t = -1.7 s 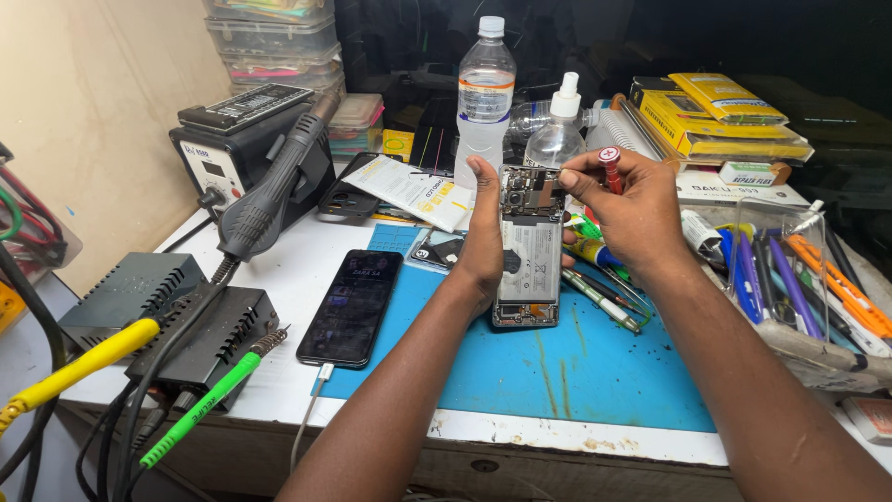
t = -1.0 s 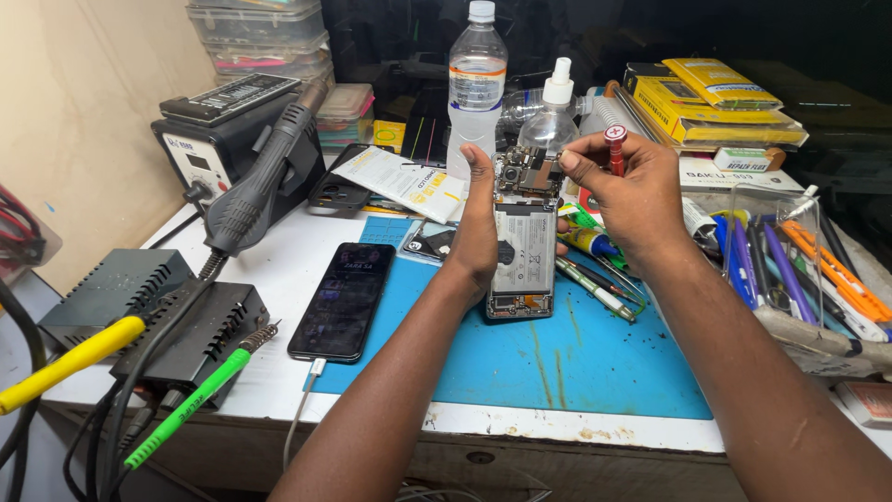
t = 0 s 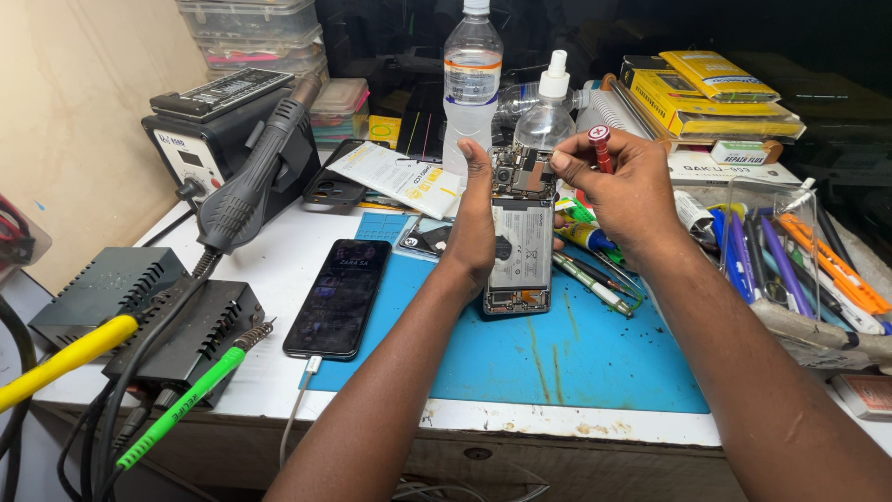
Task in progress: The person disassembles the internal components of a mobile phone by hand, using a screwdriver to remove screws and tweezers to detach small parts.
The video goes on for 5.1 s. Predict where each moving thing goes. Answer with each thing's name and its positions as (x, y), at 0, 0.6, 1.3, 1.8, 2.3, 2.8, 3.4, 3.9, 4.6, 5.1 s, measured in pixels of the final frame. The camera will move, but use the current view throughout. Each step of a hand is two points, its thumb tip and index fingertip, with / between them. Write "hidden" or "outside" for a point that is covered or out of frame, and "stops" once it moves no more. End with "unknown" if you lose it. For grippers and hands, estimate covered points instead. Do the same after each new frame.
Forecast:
opened smartphone with exposed battery: (520, 234) (520, 234) (522, 233) (523, 233) (523, 234) (524, 217) (523, 217) stops
left hand: (464, 145)/(548, 165) (501, 155)/(529, 185) (503, 159)/(522, 169) (501, 159)/(525, 166) (496, 159)/(527, 178) (517, 173)/(510, 160) (519, 181)/(510, 160) (534, 179)/(513, 155) (534, 182)/(515, 157) (541, 183)/(518, 157)

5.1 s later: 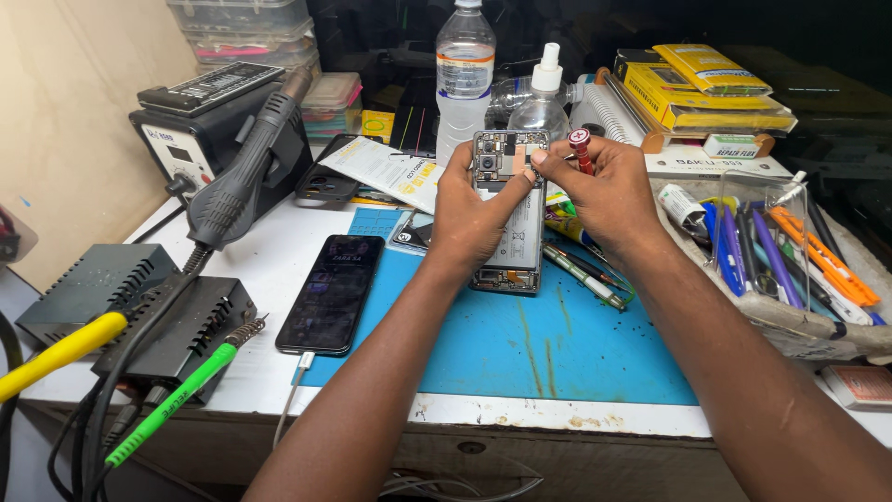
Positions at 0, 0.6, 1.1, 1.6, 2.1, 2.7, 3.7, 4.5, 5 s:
opened smartphone with exposed battery: (510, 216) (492, 210) (487, 201) (493, 211) (473, 206) (433, 191) (432, 203) stops
red precision screwdriver: (584, 159) (595, 150) (563, 180) (568, 170) (584, 121) (570, 173) (541, 202) (525, 223) (529, 215)
left hand: (532, 176)/(509, 150) (461, 132)/(526, 169) (455, 121)/(508, 152) (487, 138)/(501, 155) (471, 139)/(473, 148) (385, 117)/(405, 137) (394, 134)/(419, 154) (404, 137)/(418, 149) (406, 137)/(414, 147)
right hand: (541, 157)/(539, 159) (541, 147)/(537, 143) (510, 183)/(489, 162) (508, 187)/(509, 169) (568, 126)/(546, 149) (516, 172)/(550, 149) (488, 205)/(527, 185) (472, 216)/(491, 205) (475, 212)/(502, 198)

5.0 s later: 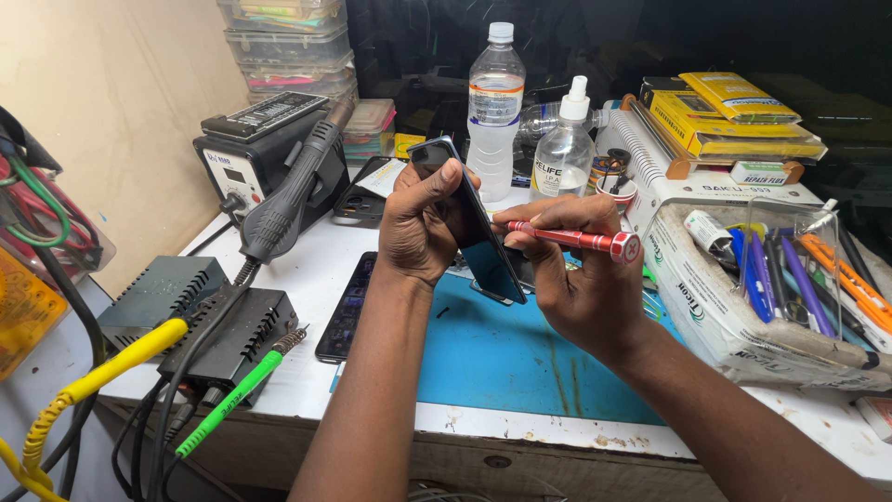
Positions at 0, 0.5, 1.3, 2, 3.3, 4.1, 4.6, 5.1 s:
opened smartphone with exposed battery: (468, 223) (452, 207) (447, 202) (465, 213) (445, 249) (451, 252) (467, 249) (479, 233)
red precision screwdriver: (564, 237) (596, 163) (512, 326) stops
metal tweezers: hidden hidden hidden hidden (540, 237) (526, 223) (528, 212) (644, 226)
left hand: (448, 162)/(455, 171) (412, 142)/(424, 150) (404, 140)/(419, 151) (425, 146)/(448, 154) (402, 166)/(438, 183) (416, 160)/(450, 185) (446, 159)/(462, 184) (459, 158)/(461, 153)
right hand: (513, 233)/(539, 220) (566, 183)/(565, 162) (542, 229)/(548, 230) (647, 284)/(650, 279) (497, 249)/(487, 255) (463, 265)/(466, 261) (483, 255)/(482, 254) (586, 212)/(577, 211)

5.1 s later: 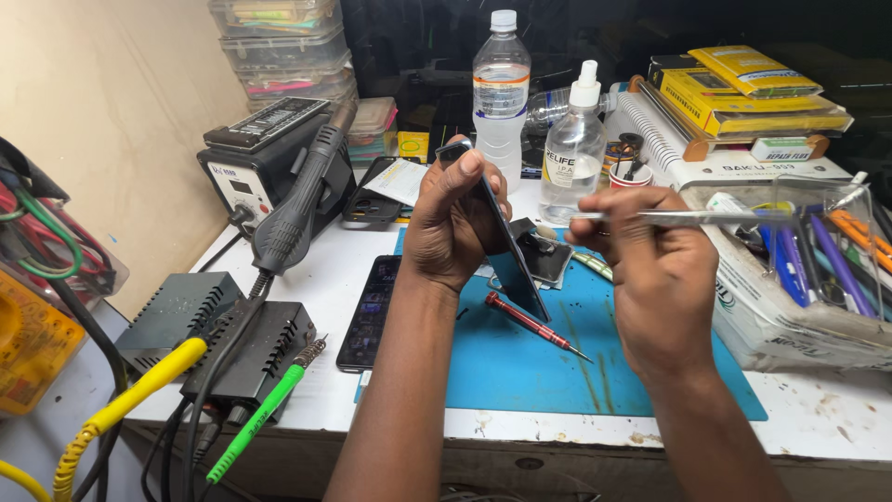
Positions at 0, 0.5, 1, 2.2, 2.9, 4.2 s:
metal tweezers: (676, 218) (636, 277) (610, 299) (605, 301) (606, 301) (602, 312)
left hand: (470, 157)/(472, 151) (484, 162)/(484, 165) (482, 164)/(478, 165) (493, 167)/(480, 168) (492, 169)/(483, 171) (491, 170)/(489, 171)
right hand: (612, 206)/(601, 205) (560, 255)/(570, 234) (543, 259)/(545, 234) (538, 261)/(546, 233) (540, 260)/(545, 232) (537, 265)/(543, 242)

